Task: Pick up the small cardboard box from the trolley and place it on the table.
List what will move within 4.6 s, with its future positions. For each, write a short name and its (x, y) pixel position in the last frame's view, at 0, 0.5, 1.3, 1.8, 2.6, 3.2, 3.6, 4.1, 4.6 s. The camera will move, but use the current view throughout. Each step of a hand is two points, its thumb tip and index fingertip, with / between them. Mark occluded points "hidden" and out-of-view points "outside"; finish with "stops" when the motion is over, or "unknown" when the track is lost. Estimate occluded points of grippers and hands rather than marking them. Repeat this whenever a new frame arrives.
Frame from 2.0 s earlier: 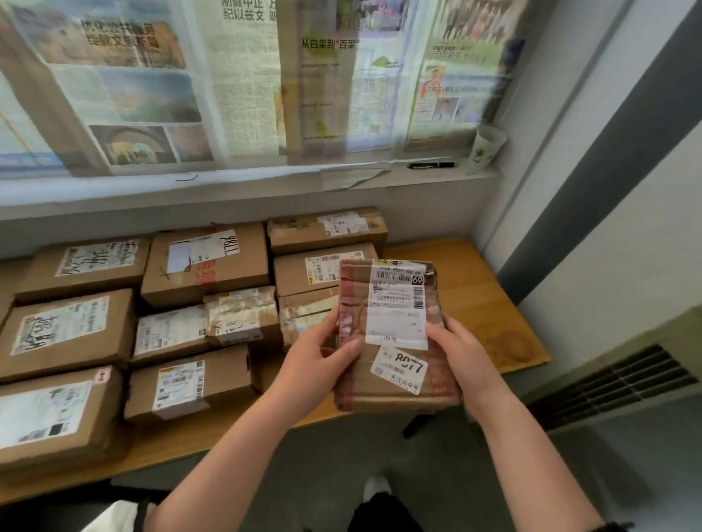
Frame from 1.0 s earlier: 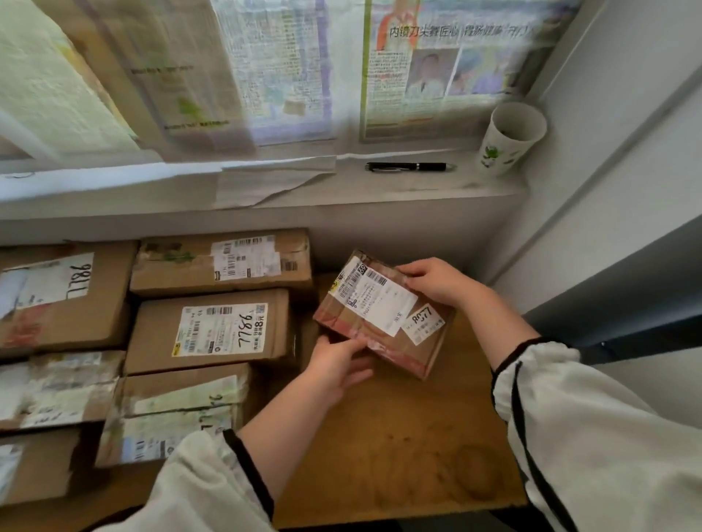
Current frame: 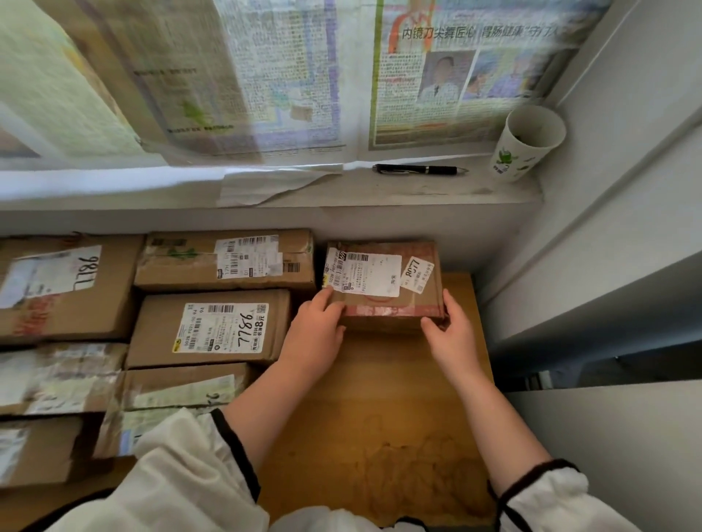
cardboard box with red tape: (382, 283) (378, 283) (357, 408) (351, 427) stops
oblong cardboard box with 7786 label: (211, 327) (211, 327) (211, 327) (211, 327) (220, 325) (245, 268) (414, 232) (386, 263) (378, 270)
left hand: (341, 323)/(341, 295) (345, 322)/(345, 297) (307, 449)/(322, 424) (192, 345)/(198, 317) (150, 310)/(150, 304) (130, 226)/(122, 206) (323, 198)/(321, 179) (327, 259)/(326, 250) (334, 286)/(335, 282)
right hand: (422, 317)/(440, 285) (419, 317)/(439, 286) (419, 442)/(424, 432) (406, 378)/(412, 364) (277, 316)/(276, 327) (359, 241)/(355, 262) (519, 216)/(502, 227) (450, 269)/(443, 260) (441, 271)/(450, 259)

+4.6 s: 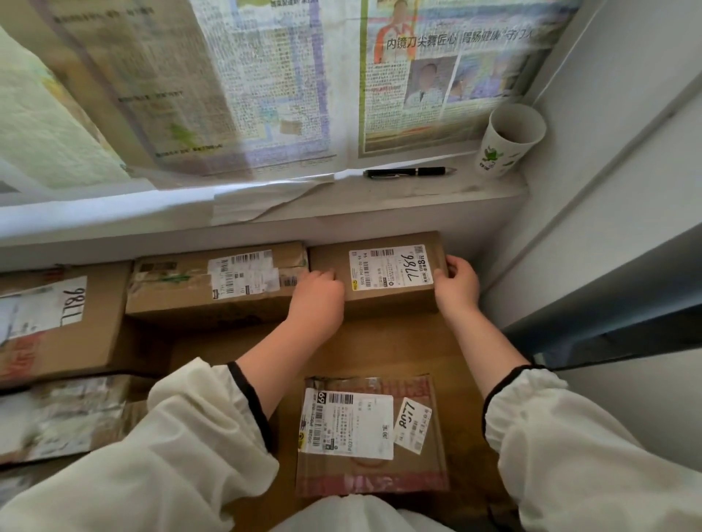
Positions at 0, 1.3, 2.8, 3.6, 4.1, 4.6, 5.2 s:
cardboard box with red tape: (371, 435) (371, 435) (371, 435) (240, 437) (232, 423) (239, 416) (234, 417)
small box with yellowish split label: hidden (197, 379) (188, 361) stops
left hand: (335, 294)/(335, 289) (140, 396)/(119, 364) (254, 445)/(259, 416) (158, 462)/(159, 433) (127, 453)/(121, 445) (139, 455)/(125, 452) (57, 495)/(57, 490)
right hand: (438, 269)/(445, 256) (235, 388)/(263, 342) (403, 373)/(434, 360) (253, 412)/(278, 397) (248, 405)/(256, 408) (250, 410)/(252, 415) (235, 419)/(268, 369)

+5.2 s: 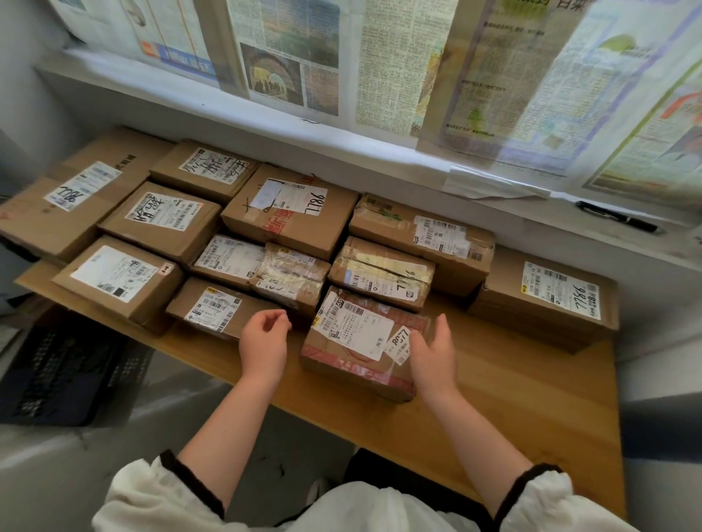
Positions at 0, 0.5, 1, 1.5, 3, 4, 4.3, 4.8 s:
small box with white and blue tape: hidden hidden hidden (85, 300) (85, 300) (91, 293) (79, 292) outside
left hand: (283, 313)/(286, 310) (271, 328)/(279, 323) (248, 317)/(206, 275) (107, 368)/(49, 343) outside (81, 299)/(75, 304) (69, 300)/(65, 306) outside
right hand: (414, 329)/(442, 310) (332, 346)/(348, 310) (304, 317)/(312, 268) (214, 310)/(201, 258) outside (111, 289)/(119, 295) (95, 293)/(101, 293) outside

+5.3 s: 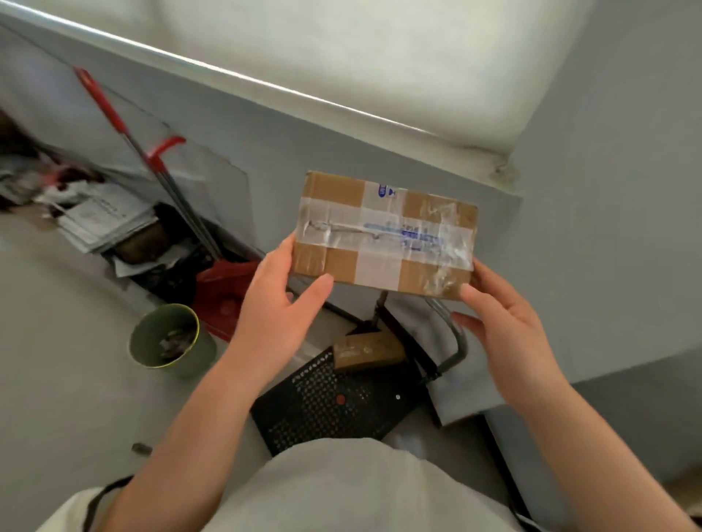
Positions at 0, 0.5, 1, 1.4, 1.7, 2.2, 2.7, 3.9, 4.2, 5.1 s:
small box with white and blue tape: (385, 235) (388, 159) (393, 128) (341, 159) (301, 160) (324, 116) (331, 59) (380, 134) (361, 188) outside
left hand: (328, 273)/(318, 229) (337, 194)/(302, 134) (452, 198)/(433, 113) (217, 176)/(254, 173) (120, 136)/(183, 148) outside/(132, 150) (193, 155)/(149, 38) (265, 61)/(270, 78) (256, 118)/(274, 178) outside
right hand: (459, 286)/(457, 251) (469, 225)/(463, 207) (437, 237)/(407, 228) (426, 174)/(437, 164) (407, 213)/(420, 150) (471, 252)/(515, 152) (535, 127)/(544, 21) (576, 145)/(521, 158) (524, 196)/(472, 162) outside

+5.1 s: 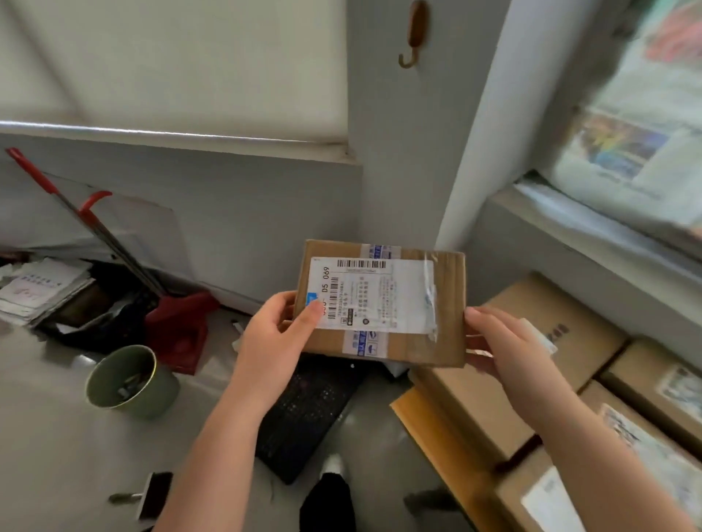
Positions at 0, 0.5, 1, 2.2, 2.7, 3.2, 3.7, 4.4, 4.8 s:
small box with white and blue tape: (381, 304) outside hidden outside outside outside outside outside hidden
left hand: (319, 299)/(319, 295) outside/(567, 522) unknown
right hand: (462, 307)/(445, 314) outside unknown

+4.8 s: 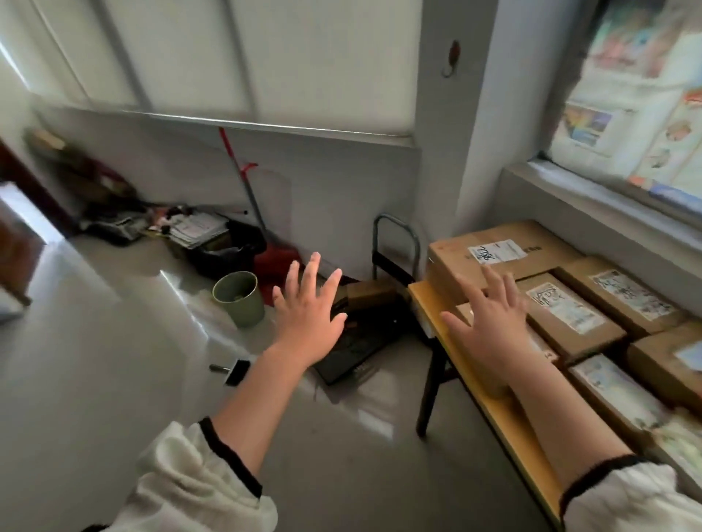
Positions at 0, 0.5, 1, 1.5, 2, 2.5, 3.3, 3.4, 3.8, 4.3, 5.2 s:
long plain box with clear tape: (372, 294) (372, 294) (372, 294) (372, 294) (372, 293) (361, 287) (309, 155) (306, 150) (299, 131) (299, 127) (293, 114)
left hand: (344, 310)/(336, 266) (330, 254)/(321, 229) (328, 232)/(325, 219) (339, 250)/(335, 241) (351, 288)/(345, 294) (338, 286)/(335, 284) (271, 170)/(268, 161) (267, 165)/(265, 154) (268, 123)/(259, 114) (265, 116)/(258, 108) (253, 118)/(255, 115)
right hand: (441, 310)/(454, 270) (396, 241)/(405, 219) (379, 228)/(384, 216) (377, 251)/(381, 251) (386, 293)/(394, 289) (374, 282)/(379, 282) (338, 161)/(340, 143) (336, 156)/(340, 137) (338, 139)/(340, 135) (336, 134)/(340, 129) (313, 104)/(323, 77)

